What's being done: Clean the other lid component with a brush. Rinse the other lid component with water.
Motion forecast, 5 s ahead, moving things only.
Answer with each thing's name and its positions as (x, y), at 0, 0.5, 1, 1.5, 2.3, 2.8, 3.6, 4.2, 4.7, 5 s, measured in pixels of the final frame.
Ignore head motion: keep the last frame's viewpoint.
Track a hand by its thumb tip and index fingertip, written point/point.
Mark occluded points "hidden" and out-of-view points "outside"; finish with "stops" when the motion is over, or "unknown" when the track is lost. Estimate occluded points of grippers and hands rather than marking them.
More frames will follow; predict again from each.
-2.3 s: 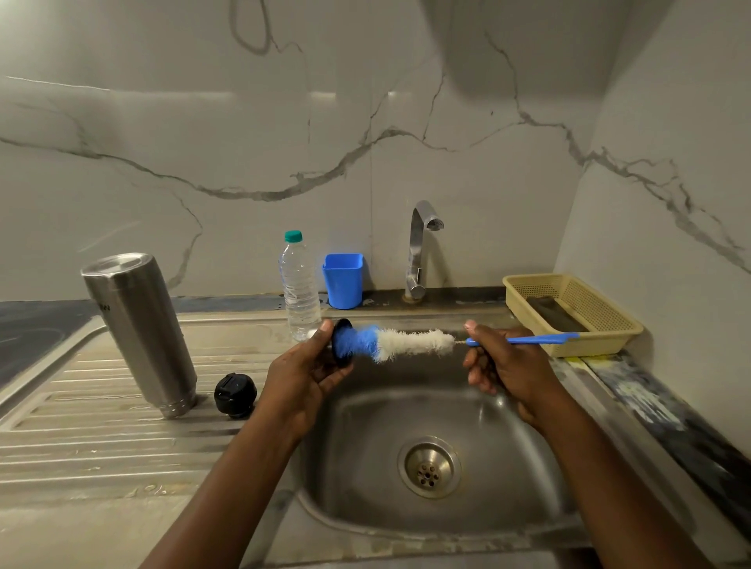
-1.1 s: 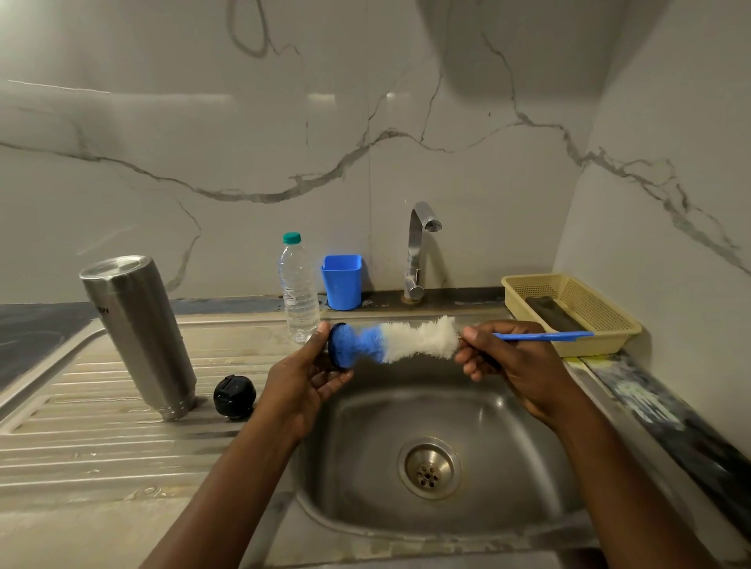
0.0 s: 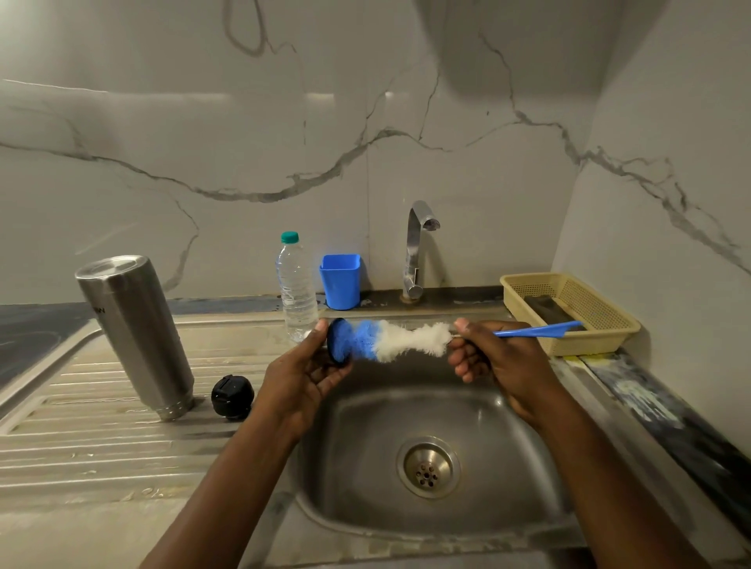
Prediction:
blue and white bottle brush: (439, 338) (451, 333) (424, 212) (349, 200) (350, 224) stops
steel cup lid with black lining: (332, 341) (322, 343) (327, 345) (324, 345) (330, 348) (344, 337) (436, 315) (428, 326) (426, 324) (426, 331)
left hand: (324, 328)/(332, 333) (319, 325)/(324, 334) (321, 329)/(328, 341) (320, 328)/(327, 341) (327, 330)/(329, 340) (339, 320)/(344, 332) (406, 273)/(402, 281) (408, 275)/(413, 283) (415, 305)/(415, 319) (416, 311)/(422, 316)
right hand: (462, 322)/(453, 344) (474, 319)/(465, 338) (434, 186)/(433, 213) (352, 180)/(357, 189) (350, 183)/(369, 180) (403, 177)/(411, 183) (421, 330)/(445, 303) (416, 333)/(440, 313) (418, 333)/(437, 308) (411, 346)/(425, 322)

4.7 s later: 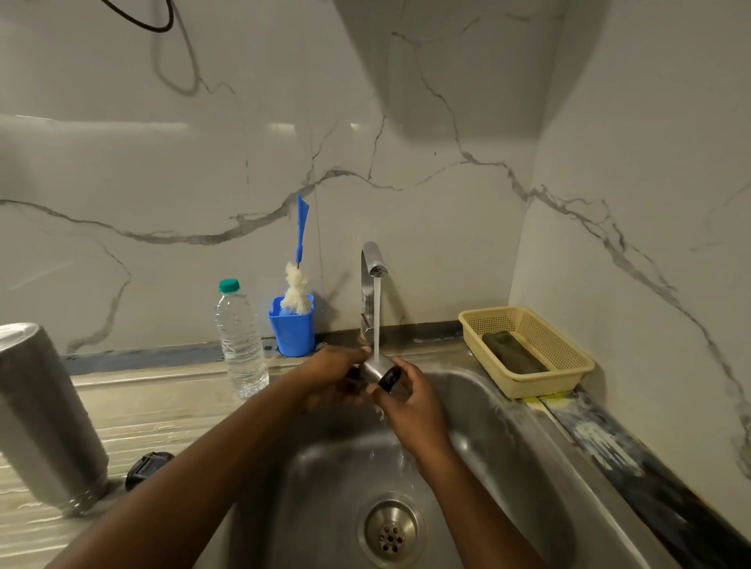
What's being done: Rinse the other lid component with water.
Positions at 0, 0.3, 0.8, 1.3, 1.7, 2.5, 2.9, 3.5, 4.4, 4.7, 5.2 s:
steel cup lid with black lining: (381, 372) (382, 380) (382, 380) (383, 380) (378, 376) (380, 388) (369, 389) (376, 389) (400, 377) (394, 376) (347, 384)
left hand: (370, 351)/(371, 366) (370, 359)/(377, 364) (373, 358)/(375, 376) (364, 399)/(381, 371) (374, 396)/(379, 375) (360, 389)/(368, 386) (356, 378)/(363, 390) (352, 366)/(352, 370) (355, 336)/(371, 320) (363, 349)/(373, 333) (285, 411)/(298, 408)
right hand: (371, 385)/(392, 354) (365, 399)/(380, 371) (369, 389)/(394, 352) (369, 391)/(393, 356) (377, 380)/(389, 360) (376, 377)/(386, 374) (381, 388)/(389, 364) (362, 402)/(382, 373) (382, 383)/(413, 351) (374, 389)/(400, 361) (329, 405)/(354, 364)

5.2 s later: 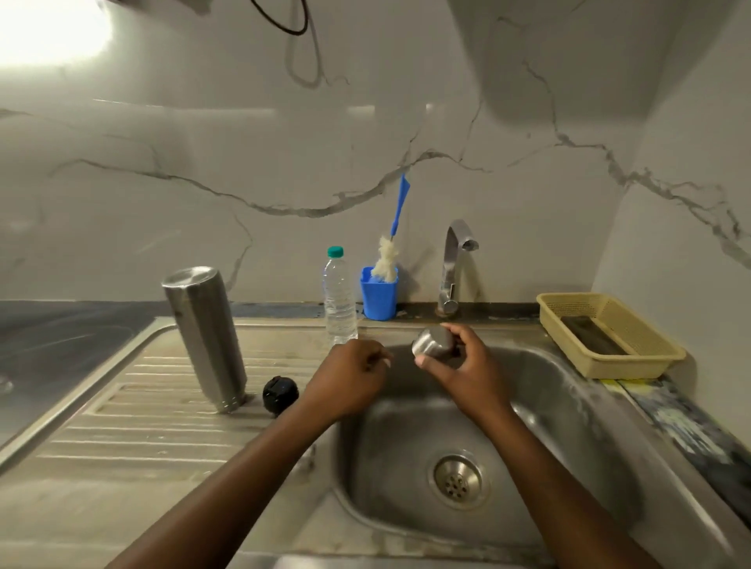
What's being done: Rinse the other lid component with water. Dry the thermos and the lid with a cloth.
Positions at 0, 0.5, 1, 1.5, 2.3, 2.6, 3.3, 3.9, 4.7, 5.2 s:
steel cup lid with black lining: (433, 344) (314, 355) (307, 366) stops
stainless steel thermos: (208, 339) (208, 339) (208, 339) (208, 339) (211, 334) (247, 267) (418, 340) (421, 351) (421, 372) (403, 369)
olive green cloth: (593, 336) (593, 336) (593, 336) (593, 336) (593, 336) (593, 336) (586, 332) (581, 329) (465, 298) (413, 326)
left hand: (383, 358)/(392, 358) (285, 407)/(291, 411) (254, 411)/(258, 408) (257, 408)/(261, 407) (235, 339)/(204, 317) (272, 279)/(241, 253) (438, 347)/(419, 328) (438, 358)/(424, 335) (428, 360)/(420, 339) (406, 349)/(405, 338)
right hand: (418, 359)/(439, 328) (301, 378)/(313, 333) (297, 392)/(308, 340) (332, 329)/(341, 295) (300, 270)/(308, 249) (289, 249)/(301, 232) (527, 306)/(522, 301) (570, 325)/(596, 336) (473, 296)/(481, 297) (425, 347)/(413, 313)

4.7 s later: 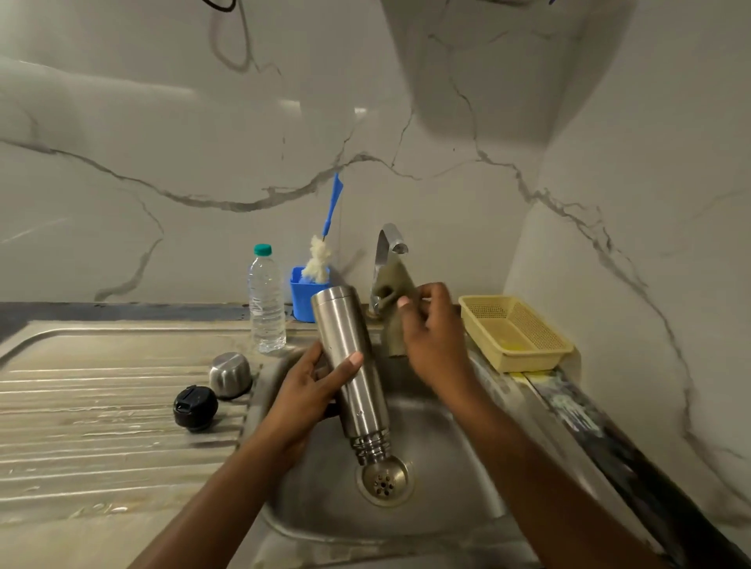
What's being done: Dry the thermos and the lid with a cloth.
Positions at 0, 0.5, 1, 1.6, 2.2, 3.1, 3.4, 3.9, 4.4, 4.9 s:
stainless steel thermos: (352, 372) (333, 369) (354, 387) (350, 391) (304, 347) (306, 346) (300, 341) (339, 364) (355, 382) (356, 386)
olive green cloth: (395, 298) (341, 326) (344, 299) (327, 309) (329, 354) (356, 378) (338, 353) (335, 330) (341, 286) (347, 296)
left hand: (360, 360)/(351, 339) (338, 349)/(337, 339) (369, 379)/(354, 343) (361, 372)/(353, 349) (311, 340)/(306, 320) (306, 338)/(306, 325) (308, 339)/(308, 323) (336, 350)/(344, 332) (345, 363)/(364, 351) (356, 360)/(353, 340)
right hand: (404, 296)/(411, 298) (356, 347)/(346, 313) (337, 292)/(343, 306) (334, 324)/(338, 284) (337, 382)/(334, 337) (360, 370)/(347, 364) (345, 369)/(334, 347) (344, 345)/(346, 304) (349, 264)/(335, 278) (346, 301)/(342, 288)

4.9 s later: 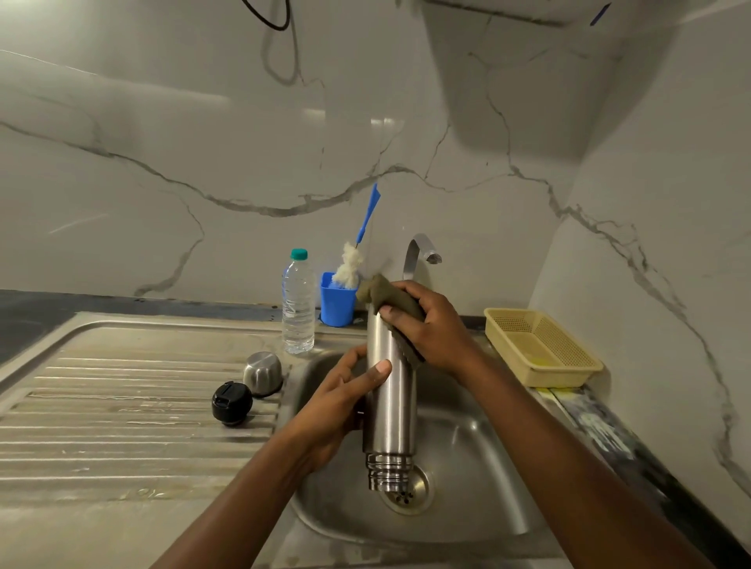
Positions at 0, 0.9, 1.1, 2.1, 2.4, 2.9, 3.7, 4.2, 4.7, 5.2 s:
stainless steel thermos: (391, 391) (377, 364) (382, 364) (340, 341) (337, 337) (349, 341) (388, 371) (380, 369) (375, 360) (372, 366)
olive green cloth: (393, 303) (392, 322) (395, 304) (400, 369) (397, 371) (376, 356) (390, 282) (397, 282) (390, 316) (376, 337)
left hand: (392, 366)/(387, 346) (373, 356)/(379, 348) (378, 358)/(383, 347) (333, 341)/(340, 331) (334, 340)/(339, 325) (341, 344)/(348, 333) (382, 368)/(394, 351) (368, 367)/(391, 352) (365, 352)/(380, 348) (370, 363)/(368, 344)
right hand: (383, 307)/(379, 294) (382, 335)/(385, 300) (386, 306)/(380, 286) (389, 373)/(391, 378) (382, 371)/(375, 378) (364, 373)/(367, 330) (381, 274)/(375, 280) (389, 270)/(371, 277) (376, 325)/(382, 298) (368, 353)/(380, 305)

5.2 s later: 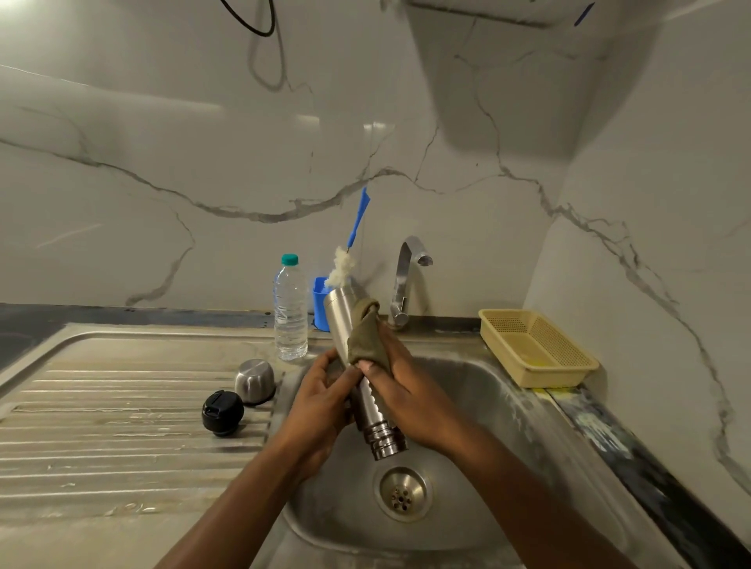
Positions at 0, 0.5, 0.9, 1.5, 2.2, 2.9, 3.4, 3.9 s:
stainless steel thermos: (364, 371) (336, 351) (332, 348) (345, 364) (373, 384) (352, 352) (191, 298) (117, 358)
olive green cloth: (367, 341) (395, 385) (385, 374) (377, 362) (382, 291) (402, 342) (372, 377) (350, 391)
left hand: (361, 368)/(359, 348) (336, 353)/(335, 332) (333, 351)/(330, 332) (352, 355)/(354, 341) (376, 387)/(379, 352) (363, 363)/(339, 321) (214, 327)/(187, 274) (150, 382)/(107, 327)
right hand: (359, 358)/(370, 309) (385, 377)/(372, 391) (374, 390)/(365, 369) (372, 374)/(360, 351) (376, 284)/(360, 287) (405, 334)/(388, 324) (379, 364)/(361, 351) (353, 378)/(341, 363)

